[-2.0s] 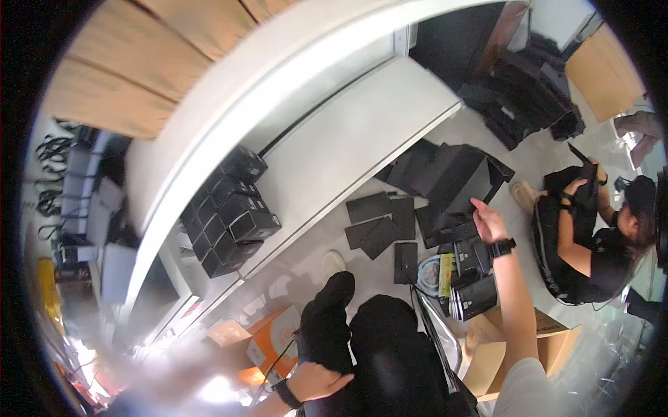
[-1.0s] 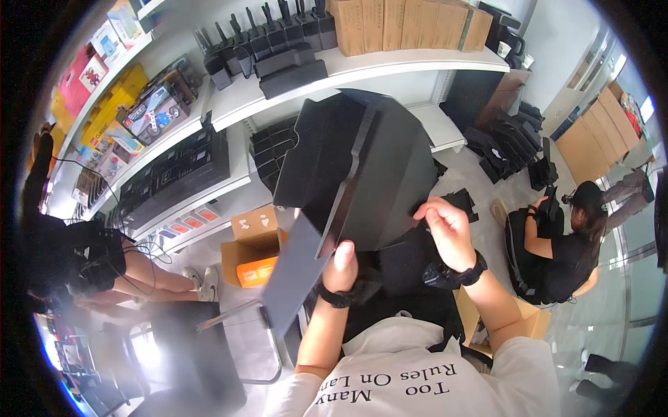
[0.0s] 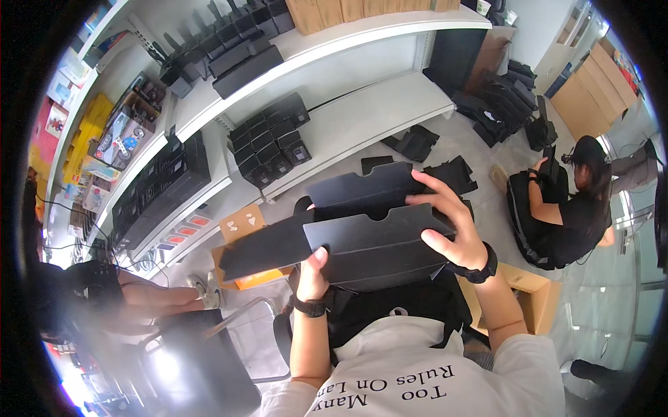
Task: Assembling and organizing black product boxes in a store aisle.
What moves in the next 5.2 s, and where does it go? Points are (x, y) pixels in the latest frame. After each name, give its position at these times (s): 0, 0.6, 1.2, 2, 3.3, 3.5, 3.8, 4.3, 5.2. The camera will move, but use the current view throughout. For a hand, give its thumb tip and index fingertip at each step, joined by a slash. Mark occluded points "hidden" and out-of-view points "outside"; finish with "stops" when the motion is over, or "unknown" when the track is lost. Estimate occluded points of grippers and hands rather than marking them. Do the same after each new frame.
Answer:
black product box with printed lid: (371, 231) (387, 234) (397, 217) (363, 213) (359, 192) (358, 198) (357, 202) (365, 215) (390, 228)
left hand: (315, 247)/(323, 227) (342, 223)/(350, 204) (358, 234)/(346, 188) (309, 202)/(294, 196) (316, 184)/(304, 170) (310, 188)/(292, 176) (299, 189)/(302, 188) (315, 191)/(297, 189) (354, 260)/(340, 198)
right hand: (421, 235)/(414, 196) (422, 219)/(411, 201) (436, 218)/(434, 184) (402, 221)/(413, 176) (390, 232)/(402, 191) (399, 220)/(416, 178) (400, 217)/(409, 179) (403, 206)/(415, 191) (423, 199)/(420, 186)

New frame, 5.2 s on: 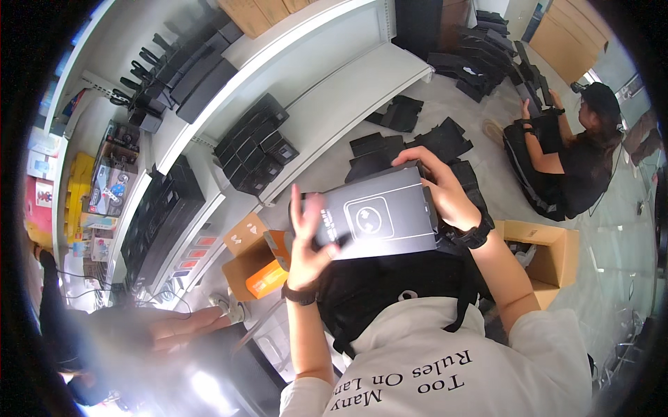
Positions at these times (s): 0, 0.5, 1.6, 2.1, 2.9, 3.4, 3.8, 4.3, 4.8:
black product box with printed lid: (376, 214) (356, 219) (335, 211) (349, 210) (309, 218) (306, 214) (324, 215) (333, 219) (331, 222)
left hand: (345, 254)/(319, 195) (308, 259)/(326, 230) (350, 264)/(303, 229) (363, 263)/(338, 231) (345, 273)/(300, 235) (309, 271)/(310, 251) (339, 263)/(308, 235) (331, 281)/(301, 244) (312, 266)/(293, 256)
right hand: (404, 176)/(399, 163) (366, 199)/(355, 156) (376, 185)/(369, 176) (388, 174)/(376, 150) (355, 253)/(343, 259) (342, 279)/(329, 244) (357, 213)/(367, 182) (351, 219)/(349, 211) (359, 219)/(366, 200)

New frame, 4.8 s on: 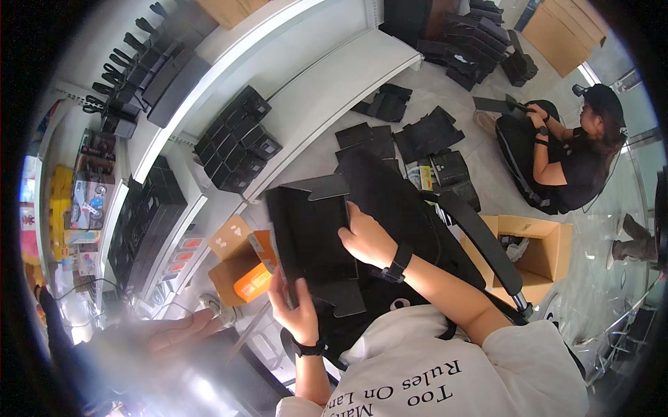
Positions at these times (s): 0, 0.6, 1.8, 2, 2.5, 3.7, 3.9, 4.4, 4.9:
black product box with printed lid: (313, 240) (292, 262) (263, 282) (263, 282) (297, 269) (383, 307) stops
black folded cardboard insert: (174, 85) (174, 85) (174, 85) (174, 85) (174, 85) (345, 247) (347, 252) (342, 266) (341, 271)
left hand: (297, 280)/(276, 270) (299, 271)/(266, 261) (298, 281)/(265, 262) (297, 278)/(266, 262) (310, 276)/(280, 260) (274, 244)/(270, 230) (284, 250)/(276, 232) (311, 277)/(312, 250) (311, 272)/(327, 257)
right hand: (344, 226)/(351, 204) (327, 240)/(331, 208) (299, 225)/(265, 194) (284, 220)/(279, 194) (199, 83)/(171, 67) (391, 252)/(382, 257) (391, 259)/(382, 266) (388, 269)/(372, 277) (388, 256)/(366, 257)

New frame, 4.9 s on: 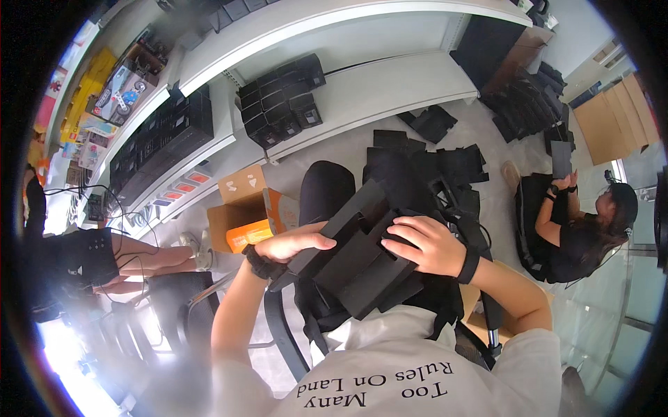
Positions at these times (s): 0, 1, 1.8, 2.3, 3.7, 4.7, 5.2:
black folded cardboard insert: (357, 250) (369, 231) (364, 239) (367, 244) (361, 236) (386, 233) (399, 221)
left hand: (335, 239)/(346, 233) (354, 258)/(345, 214) (362, 261)/(344, 215) (361, 252)/(355, 220) (358, 237)/(355, 197) (405, 228)/(403, 192) (372, 246)/(371, 195)
right hand: (403, 252)/(386, 246) (400, 212)/(412, 189) (396, 222)/(392, 211) (407, 218)/(388, 204) (403, 207)/(370, 213) (414, 255)/(411, 231) (429, 243)/(430, 222)

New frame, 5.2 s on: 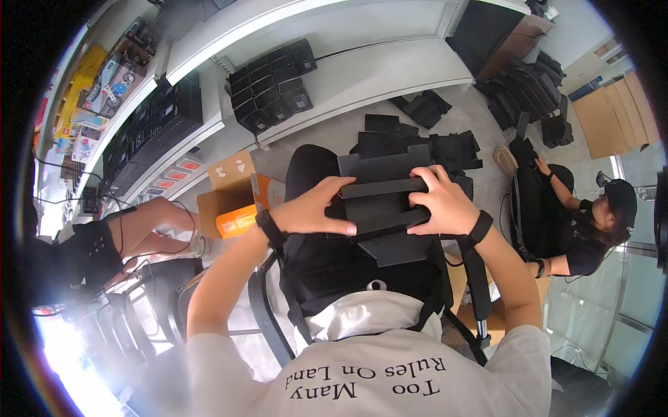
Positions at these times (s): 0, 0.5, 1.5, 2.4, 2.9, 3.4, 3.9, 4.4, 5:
black product box with printed lid: (395, 245) (395, 245) (382, 233) (387, 220) (380, 229) (384, 232) (394, 225) (396, 228) (402, 241)
black folded cardboard insert: (384, 203) (397, 195) (396, 205) (397, 225) (398, 234) (397, 244) (403, 239) (399, 228) (406, 238)
left hand: (354, 228)/(356, 177) (365, 230)/(356, 194) (367, 204)/(352, 201) (358, 215)/(358, 208) (361, 231)/(359, 222) (364, 242)/(365, 219) (365, 234)/(364, 217) (360, 220)/(356, 208) (370, 227)/(363, 221)
right hand: (415, 227)/(416, 206) (429, 221)/(432, 200) (434, 234)/(410, 187) (426, 229)/(420, 207) (426, 232)/(408, 213) (416, 242)/(406, 224) (424, 221)/(427, 215) (437, 214)/(447, 209) (433, 225)/(430, 209)

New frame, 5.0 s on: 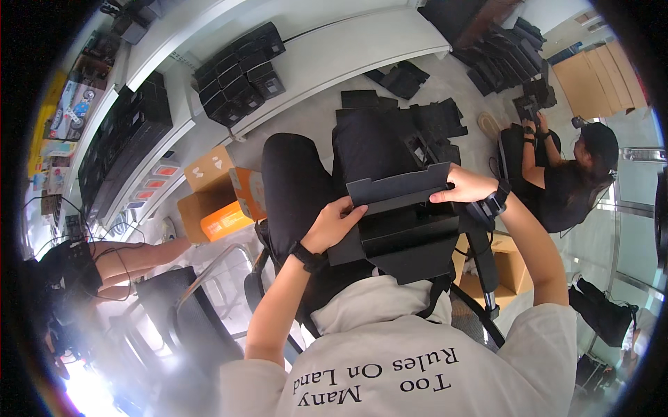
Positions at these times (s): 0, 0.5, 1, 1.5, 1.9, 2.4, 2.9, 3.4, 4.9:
black product box with printed lid: (405, 224) (390, 210) (398, 227) (403, 226) (404, 223) (361, 173) (346, 176) (356, 189) (354, 191)
black folded cardboard insert: (403, 217) (386, 210) (391, 227) (390, 238) (400, 223) (361, 179) (344, 176) (351, 183) hidden
left hand: (364, 209)/(355, 203) (362, 203)/(364, 197) (370, 204)/(375, 204) (374, 213)/(376, 203) (374, 207)/(373, 205) (316, 188)/(334, 199) (353, 239)/(339, 210) (294, 254)/(311, 188) (362, 238)/(305, 189)
right hand: (430, 200)/(424, 184) (409, 226)/(405, 204) (405, 252)/(401, 231) (406, 254)/(396, 237) (433, 234)/(433, 220) (493, 184)/(492, 171) (386, 190)/(406, 132) (388, 193)/(391, 143) (393, 233)/(387, 202)

